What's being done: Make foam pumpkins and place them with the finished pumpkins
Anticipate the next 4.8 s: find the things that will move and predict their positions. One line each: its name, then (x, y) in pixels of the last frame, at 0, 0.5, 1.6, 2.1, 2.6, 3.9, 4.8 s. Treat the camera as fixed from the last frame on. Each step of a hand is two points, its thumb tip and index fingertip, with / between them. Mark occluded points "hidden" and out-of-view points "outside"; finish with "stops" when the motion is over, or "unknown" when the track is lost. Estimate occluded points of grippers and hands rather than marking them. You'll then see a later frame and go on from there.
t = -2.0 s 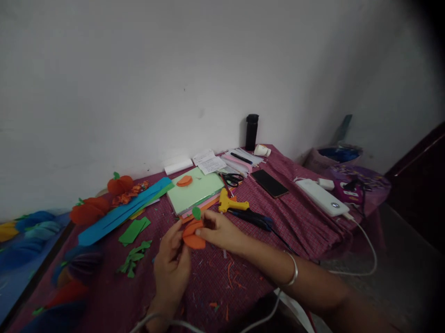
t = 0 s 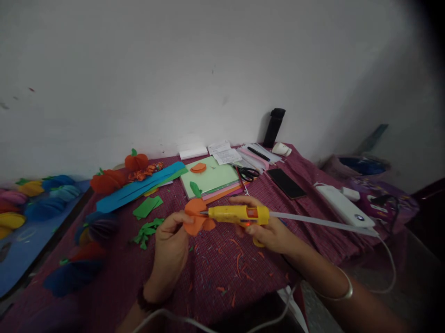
orange foam pumpkin with green stem: (198, 216) (194, 215) (194, 213) (203, 213) (203, 218) (210, 224) (193, 211)
yellow hot glue gun: (242, 216) (247, 224) (231, 197) (231, 197) (231, 197) (231, 197) (247, 182)
left hand: (195, 222)/(190, 224) (192, 221)/(190, 225) (190, 218)/(180, 209) (198, 225)/(191, 217) (196, 228)/(191, 219) (196, 235)/(213, 227) (190, 217)/(187, 214)
right hand: (245, 228)/(229, 202) (246, 242)/(236, 208) (215, 205)/(210, 190) (212, 230)/(206, 208) (214, 235)/(207, 213) (208, 227)/(201, 215) (245, 192)/(238, 176)

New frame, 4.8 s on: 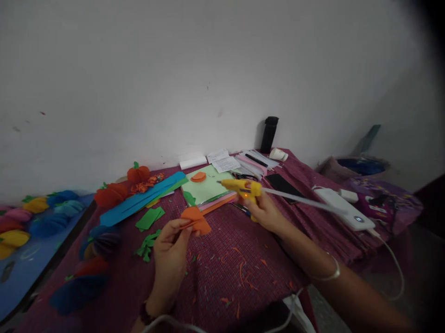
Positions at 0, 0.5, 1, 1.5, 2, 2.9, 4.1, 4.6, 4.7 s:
orange foam pumpkin with green stem: (195, 220) (199, 223) (199, 227) (191, 220) (200, 222) (206, 233) (211, 235) (210, 233) (204, 229)
yellow hot glue gun: (245, 189) (246, 219) (246, 220) (234, 202) (245, 204) stops
left hand: (192, 225)/(188, 223) (195, 231)/(196, 228) (195, 237)/(197, 233) (190, 226)/(184, 225) (194, 230)/(188, 225) (197, 245)/(198, 239) (203, 245)/(197, 228) (200, 243)/(210, 237) (196, 240)/(202, 234)
right hand: (244, 199)/(236, 184) (252, 232)/(235, 209) (251, 233)/(236, 211) (233, 212)/(225, 192) (224, 216)/(216, 194) (222, 240)/(210, 227) (211, 243)/(207, 216) (225, 209)/(217, 202) (228, 210)/(221, 196)

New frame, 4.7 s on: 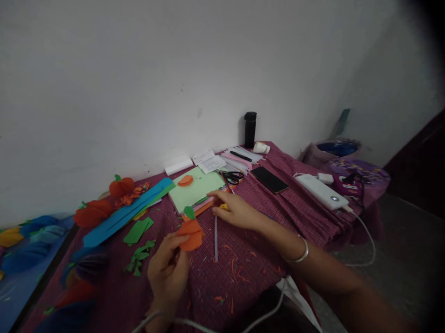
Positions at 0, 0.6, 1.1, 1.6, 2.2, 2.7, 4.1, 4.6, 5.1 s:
yellow hot glue gun: (224, 206) (226, 189) (215, 224) (220, 235) (223, 238) (229, 236) (218, 198) stops
left hand: (182, 247)/(188, 240) (175, 247)/(181, 243) (178, 247)/(185, 245) (179, 245)/(182, 244) (184, 248)/(190, 247) (182, 243)/(184, 246) (181, 237)/(178, 231) (189, 236)/(187, 231) (185, 237)/(178, 229)
right hand: (212, 212)/(205, 198) (233, 197)/(226, 184) (231, 232)/(213, 212) (231, 257)/(217, 224) (230, 262)/(215, 223) (236, 258)/(221, 222) (187, 241)/(186, 224) (192, 231)/(196, 229) (195, 234)/(199, 234)

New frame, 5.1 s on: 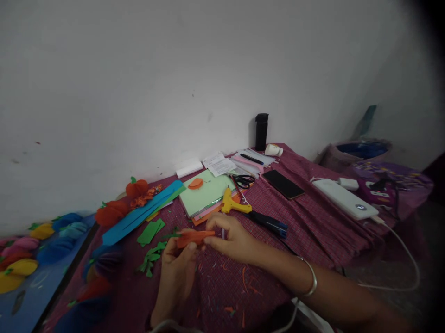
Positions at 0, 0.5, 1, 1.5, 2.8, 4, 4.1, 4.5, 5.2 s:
orange foam pumpkin with green stem: (193, 238) (211, 204) (202, 218) (199, 240) (202, 248) (204, 229) (203, 231) (202, 240) (200, 234)
left hand: (195, 242)/(189, 233) (169, 235)/(165, 255) (183, 229)/(182, 244) (198, 254)/(198, 230) (201, 250)/(200, 256) (204, 239)/(206, 232) (206, 239)/(203, 231) (203, 240)/(204, 239) (202, 238)/(202, 233)
right hand: (205, 239)/(209, 240) (219, 205)/(222, 206) (215, 218)/(214, 220) (210, 236)/(210, 237) (205, 244)/(203, 245) (209, 235)/(213, 236) (209, 236)/(212, 237) (209, 242)/(204, 229) (208, 242)/(203, 221)

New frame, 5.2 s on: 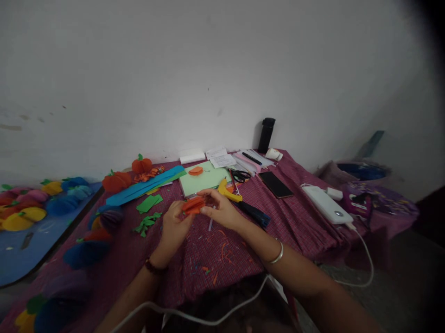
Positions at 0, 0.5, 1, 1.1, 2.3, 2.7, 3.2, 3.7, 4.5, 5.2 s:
orange foam pumpkin with green stem: (193, 205) (196, 204) (193, 204) (194, 204) (179, 205) (175, 210) (189, 216) (194, 216) (201, 194) (197, 206)
yellow hot glue gun: (226, 191) (226, 191) (226, 191) (226, 191) (221, 189) (228, 179) (224, 183) (227, 193) stops
left hand: (194, 210)/(195, 206) (196, 212)/(192, 221) (196, 211)/(193, 217) (197, 212)/(194, 212) (175, 209)/(181, 192) (171, 201)/(187, 204) (191, 227)/(198, 211) (198, 226)/(199, 196) unknown
right hand: (199, 210)/(198, 195) (200, 213)/(197, 194) (200, 212)/(197, 210) (200, 211)/(198, 212) (227, 197)/(220, 185) (227, 187)/(226, 173) (221, 192)/(220, 178) (201, 221)/(197, 214) (205, 191)/(210, 190) (207, 203)/(203, 204)

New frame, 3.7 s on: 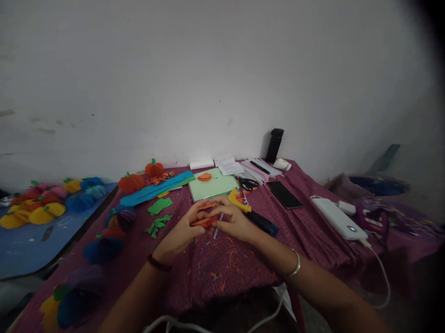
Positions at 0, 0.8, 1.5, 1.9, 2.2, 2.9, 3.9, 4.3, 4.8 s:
orange foam pumpkin with green stem: (205, 220) (211, 199) (208, 211) (203, 204) (199, 203) (209, 211) (206, 207) (207, 209) (209, 211)
right hand: (211, 225)/(208, 219) (216, 197)/(220, 196) (217, 209)/(213, 209) (218, 207)/(212, 194) (213, 215)/(206, 196) (220, 206)/(212, 211) (213, 224)/(206, 210) (210, 226)/(204, 214) (211, 227)/(206, 219)

